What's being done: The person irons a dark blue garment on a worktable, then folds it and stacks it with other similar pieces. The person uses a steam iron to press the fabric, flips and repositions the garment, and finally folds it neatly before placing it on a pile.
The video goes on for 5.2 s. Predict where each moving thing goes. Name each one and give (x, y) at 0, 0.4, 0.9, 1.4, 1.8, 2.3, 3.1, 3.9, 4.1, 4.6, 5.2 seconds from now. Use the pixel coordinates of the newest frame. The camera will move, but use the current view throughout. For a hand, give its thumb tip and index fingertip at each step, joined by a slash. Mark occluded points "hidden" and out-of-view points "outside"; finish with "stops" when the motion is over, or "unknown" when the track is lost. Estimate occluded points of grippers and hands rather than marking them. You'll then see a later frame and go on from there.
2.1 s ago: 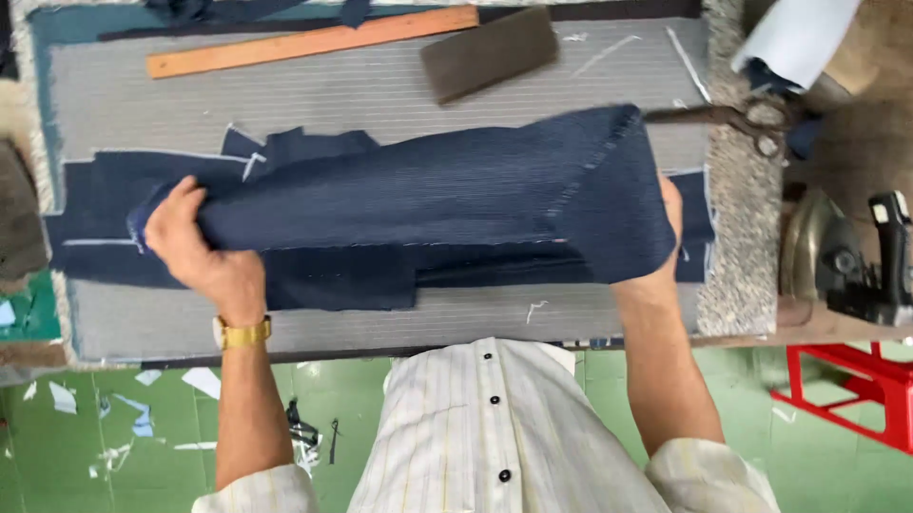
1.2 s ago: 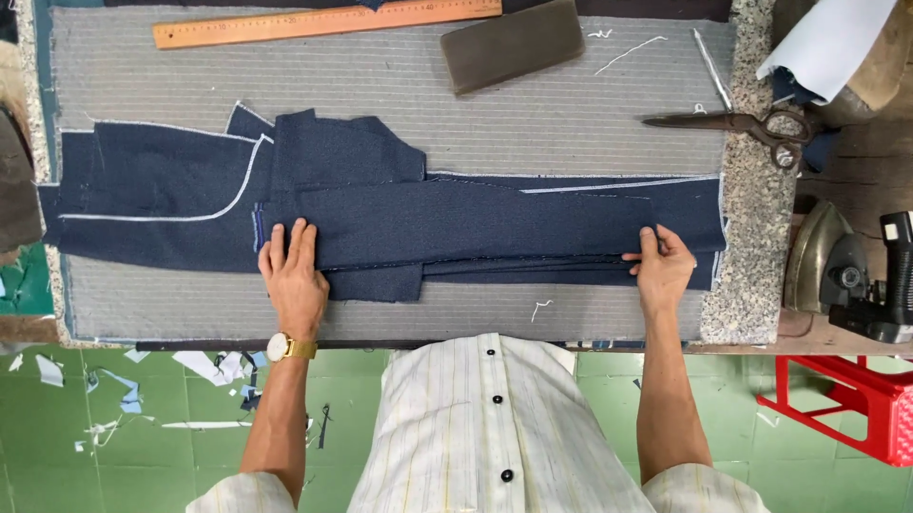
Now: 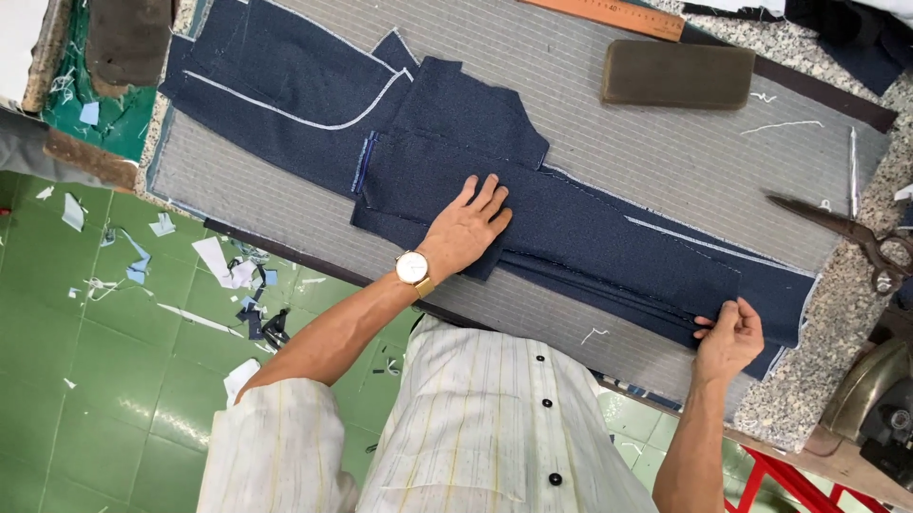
narrow navy fabric strip with blue selvedge: (545, 224) (549, 224) (548, 223) (549, 220) (562, 223) (557, 226) (543, 213) (635, 255) (634, 252) (670, 270) (662, 272)
left hand: (496, 223)/(507, 208) (439, 200)/(428, 171) (389, 171)/(362, 163) (398, 177)/(370, 170) (398, 176)/(380, 170) (396, 173)/(389, 177) (378, 152)/(372, 159) (630, 270)/(628, 245) (549, 221)/(530, 202) (636, 268)/(630, 245) (409, 196)/(393, 184)
right hand: (731, 303)/(733, 299) (731, 305)/(732, 302) (731, 305)/(730, 301) (728, 307)/(728, 303) (726, 308)/(728, 303) (703, 303)/(722, 300) (699, 298)/(701, 299) (721, 298)/(699, 300) (719, 293)/(702, 297) (718, 296)/(701, 297) (695, 285)/(699, 295)

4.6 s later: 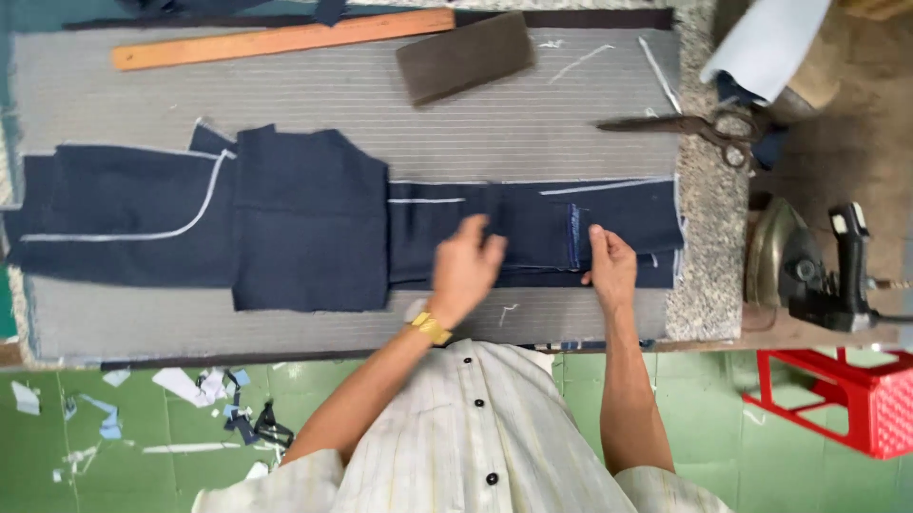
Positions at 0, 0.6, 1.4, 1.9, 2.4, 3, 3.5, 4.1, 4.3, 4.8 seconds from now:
narrow navy fabric strip with blue selvedge: (534, 228) (540, 230) (593, 229) (595, 228) (596, 228) (633, 237) stops
wide navy fabric panel with chalk cross: (310, 219) (310, 219) (301, 216) (571, 180) (427, 213) (422, 210) (391, 219) (372, 237) stops
left hand: (497, 241)/(486, 222) (266, 265)/(247, 261) (368, 210)/(365, 225) (498, 207)/(491, 220) (295, 229)/(278, 222) (420, 237)/(415, 239) (176, 249)/(178, 248) (165, 260)/(164, 268) (191, 263)/(177, 273) (187, 272)/(185, 277)
right hand: (596, 230)/(586, 237) (570, 230)/(583, 236) (603, 227)/(614, 234) (615, 230)/(623, 237) (609, 223)/(615, 229) (650, 241)/(661, 251) (537, 244)/(548, 244) (557, 245)/(571, 224) (564, 243)/(567, 236) (566, 249)/(567, 244)

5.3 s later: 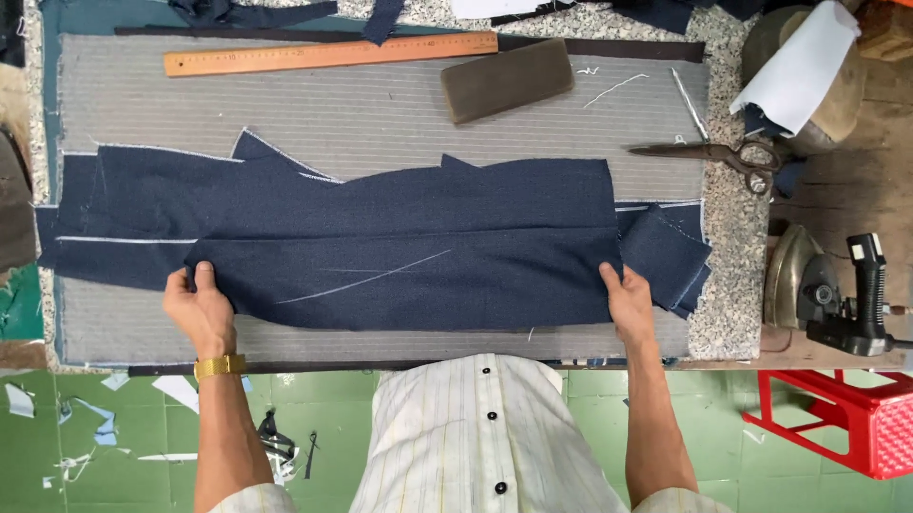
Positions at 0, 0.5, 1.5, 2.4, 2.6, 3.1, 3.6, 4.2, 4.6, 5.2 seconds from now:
wide navy fabric panel with chalk cross: (411, 239) (411, 154) (410, 227) (415, 223) (416, 224) (415, 222) (421, 228) (422, 225) (414, 227) (383, 149)
left hand: (202, 262)/(202, 268) (63, 151)/(69, 170) (204, 240)/(181, 234) (217, 232)/(207, 257) (220, 226)/(212, 252) (191, 237)/(180, 247) (217, 226)/(218, 204) (214, 229)/(224, 207) (210, 227)/(218, 212) (80, 182)/(97, 176)
right hand: (603, 265)/(596, 267) (733, 136)/(714, 141) (600, 249)/(614, 237) (580, 256)/(571, 244) (577, 256)/(568, 247) (596, 260)/(593, 250) (587, 229)/(584, 213) (590, 213)/(591, 211) (598, 208)/(598, 189) (662, 173)/(658, 166)

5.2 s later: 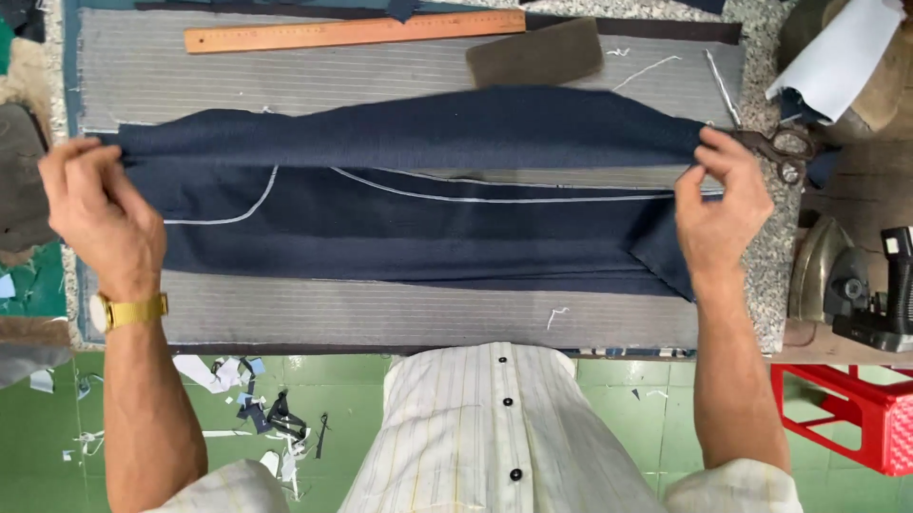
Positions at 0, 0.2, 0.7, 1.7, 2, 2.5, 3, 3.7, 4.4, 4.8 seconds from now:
narrow navy fabric strip with blue selvedge: (660, 245) (660, 245) (660, 245) (681, 218) (495, 197) (398, 213) (376, 210) stops
wide navy fabric panel with chalk cross: (414, 134) (426, 180) (427, 219) (493, 216) stops
folded white cloth: (839, 60) (839, 60) (839, 60) (839, 60) (839, 60) (839, 60) (839, 60) (819, 54) (860, 63) (713, 170)
left hand: (107, 164)/(124, 158) (190, 220)/(201, 213) (220, 257)/(226, 236) (386, 231)/(373, 212) (385, 222)/(402, 210) (351, 215)/(330, 190) (379, 222)/(354, 200) (368, 228)/(343, 205) stops
right hand: (702, 163)/(699, 156) (640, 230)/(636, 223) (615, 278)/(612, 264) (663, 231)/(673, 220) (489, 214)/(498, 186) (509, 246)/(507, 229) (773, 189)/(762, 189) (834, 30)/(858, 68) (873, 55)/(901, 46) (726, 160)/(743, 141)

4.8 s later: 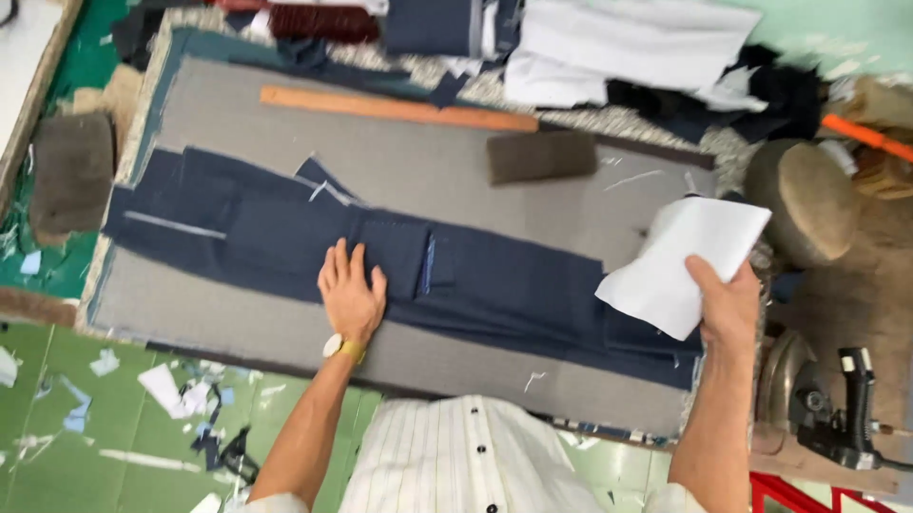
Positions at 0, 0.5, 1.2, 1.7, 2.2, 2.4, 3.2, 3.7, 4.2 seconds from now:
folded white cloth: (682, 265) (422, 259) (397, 253) stops
left hand: (375, 270)/(360, 247) (369, 278)/(357, 253) (214, 250)/(175, 258) (214, 249)/(174, 248) (343, 270)/(330, 259) (388, 280)/(383, 271) (403, 286)/(402, 277) (466, 322)/(464, 322) (450, 322)/(448, 326)
right hand: (693, 258)/(708, 245) (414, 256)/(431, 243) (461, 261)/(477, 246) (658, 375)/(675, 384) (663, 379)/(705, 383) (604, 342)/(645, 321) (527, 346)/(556, 300) (480, 340)/(503, 294) (463, 340)/(486, 297)

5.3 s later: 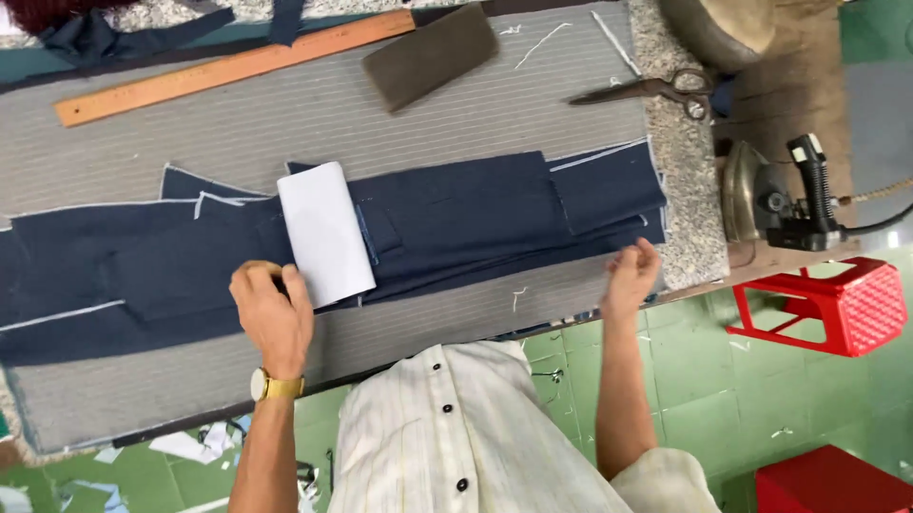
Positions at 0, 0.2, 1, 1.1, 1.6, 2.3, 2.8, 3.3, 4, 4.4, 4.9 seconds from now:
navy trouser panels with white stitched edges: (342, 302) (342, 302) (359, 294) (359, 293) (352, 298) (285, 260) (286, 250) (277, 256) (252, 263) (254, 264) (261, 262)
left hand: (290, 270)/(280, 270) (306, 261)/(270, 261) (104, 329)/(72, 360) (105, 320)/(72, 355) (116, 309)/(106, 335) (119, 309)/(119, 328) (117, 308)/(114, 329) (114, 299)/(97, 305) (259, 268)/(237, 256) (360, 266)/(357, 252) (174, 295)/(141, 282)
right hand: (621, 250)/(635, 239) (621, 237)/(649, 235) (612, 208)/(666, 204) (610, 200)/(666, 200) (589, 175)/(629, 169) (486, 234)/(473, 199) (489, 238)/(491, 200) (453, 237)/(471, 231) (449, 241)/(457, 234) (463, 234)/(471, 229) (460, 236)/(470, 230)

